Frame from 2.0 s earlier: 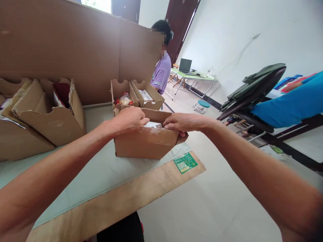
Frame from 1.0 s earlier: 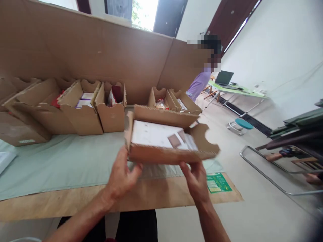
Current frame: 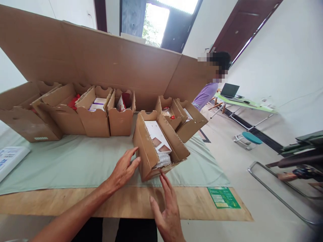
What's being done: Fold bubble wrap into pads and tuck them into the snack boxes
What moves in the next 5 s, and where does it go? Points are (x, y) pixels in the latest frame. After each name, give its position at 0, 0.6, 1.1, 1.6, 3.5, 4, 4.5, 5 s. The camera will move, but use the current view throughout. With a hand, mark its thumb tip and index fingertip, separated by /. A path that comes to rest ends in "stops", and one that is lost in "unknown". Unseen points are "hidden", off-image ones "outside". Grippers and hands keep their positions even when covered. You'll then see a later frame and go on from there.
cardboard bin with white biscuit carton: (156, 147) (149, 131) (149, 116) (143, 113) stops
bubble wrap piece: hidden hidden hidden hidden hidden outside (95, 157) (127, 177)
left hand: (139, 157)/(140, 148) (137, 148)/(136, 137) (139, 135)/(138, 130) (130, 161)/(135, 155) (71, 156)/(76, 151) outside (85, 184)/(94, 186) (99, 196)/(109, 197)
right hand: (155, 196)/(160, 176) (145, 170)/(145, 151) (143, 150)/(143, 137) (127, 122)/(127, 108) unknown

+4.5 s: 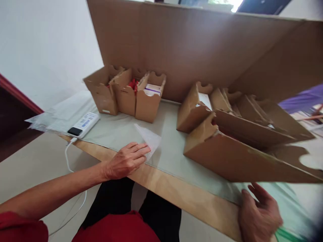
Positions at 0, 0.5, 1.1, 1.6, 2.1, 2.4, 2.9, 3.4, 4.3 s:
bubble wrap piece: (148, 140) (169, 168) (166, 169) (161, 157) (160, 159) (159, 158) (160, 161) (161, 164) (157, 172)
left hand: (139, 159)/(144, 163) (144, 172)/(151, 177) (146, 165)/(153, 153) (134, 152)/(140, 155) (146, 155)/(151, 150) (153, 163)/(158, 150) (153, 163)/(157, 150) (136, 178)/(148, 152) (139, 161)/(138, 160)

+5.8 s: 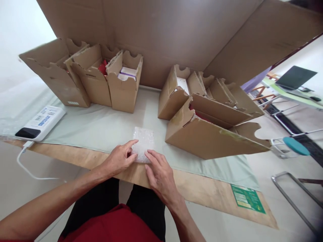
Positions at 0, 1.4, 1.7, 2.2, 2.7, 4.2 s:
cardboard bin with red-and-white snack bags: (212, 131) (212, 131) (212, 131) (212, 131) (215, 132) (206, 139)
bubble wrap piece: (143, 144) (140, 154) (161, 173) outside (247, 112) (153, 127)
left hand: (135, 153)/(139, 141) (137, 151)/(135, 135) (158, 172)/(172, 151) (203, 128)/(218, 120) (200, 132)/(213, 129) unknown
right hand: (150, 166)/(144, 156) (151, 160)/(146, 155) (165, 178)/(164, 164) outside (245, 119)/(242, 119) (225, 158)/(224, 155)

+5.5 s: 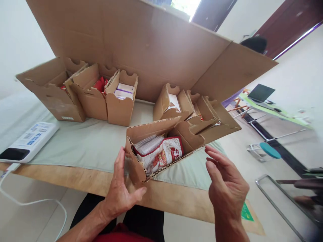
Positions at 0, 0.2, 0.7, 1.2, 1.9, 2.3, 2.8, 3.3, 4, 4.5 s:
cardboard bin with white biscuit carton: (168, 103) (168, 103) (168, 103) (168, 103) (168, 103) (173, 106) (176, 112) (176, 112) (180, 107) (180, 107)
cardboard bin with red-and-white snack bags: (161, 149) (163, 150) (144, 159) (145, 134) (147, 121) (148, 115) (153, 111) (153, 108) (156, 102) (156, 102)
left hand: (141, 182)/(122, 150) (142, 179)/(122, 147) (130, 192)/(102, 168) (137, 168)/(121, 150) (142, 153)/(129, 135) (141, 143)/(131, 122) (149, 137)/(138, 118) (149, 133)/(140, 114) (121, 131)/(118, 121) (101, 121)/(98, 116)
right hand: (208, 162)/(208, 155) (211, 155)/(210, 149) (169, 168)/(167, 156) (163, 140)/(157, 129) (162, 139)/(157, 127) (179, 113)/(179, 105) (183, 118)/(181, 116) (181, 118)/(179, 117) (140, 110)/(138, 94) (131, 106)/(127, 105)

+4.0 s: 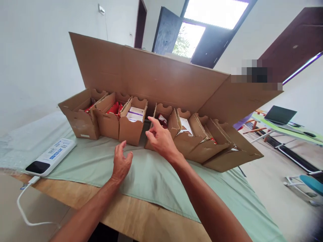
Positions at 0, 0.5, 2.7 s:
cardboard bin with purple-and-white cartons: (133, 121) (131, 122) (201, 169)
left hand: (130, 152)/(127, 142) (112, 142)/(110, 137) (176, 177)/(170, 157)
right hand: (148, 133)/(147, 119) (140, 129)/(137, 127) (209, 190)/(211, 185)

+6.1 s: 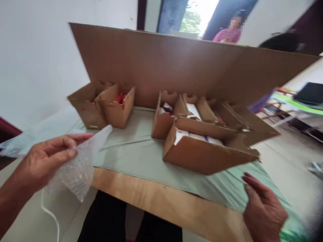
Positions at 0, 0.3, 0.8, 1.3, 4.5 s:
bubble wrap piece: (78, 165) (149, 167) (153, 172) (159, 185) (159, 189)
left hand: (81, 146)/(75, 154) (164, 193)/(163, 179) (130, 171)/(139, 162) (138, 168)/(140, 156) (144, 214)/(158, 204)

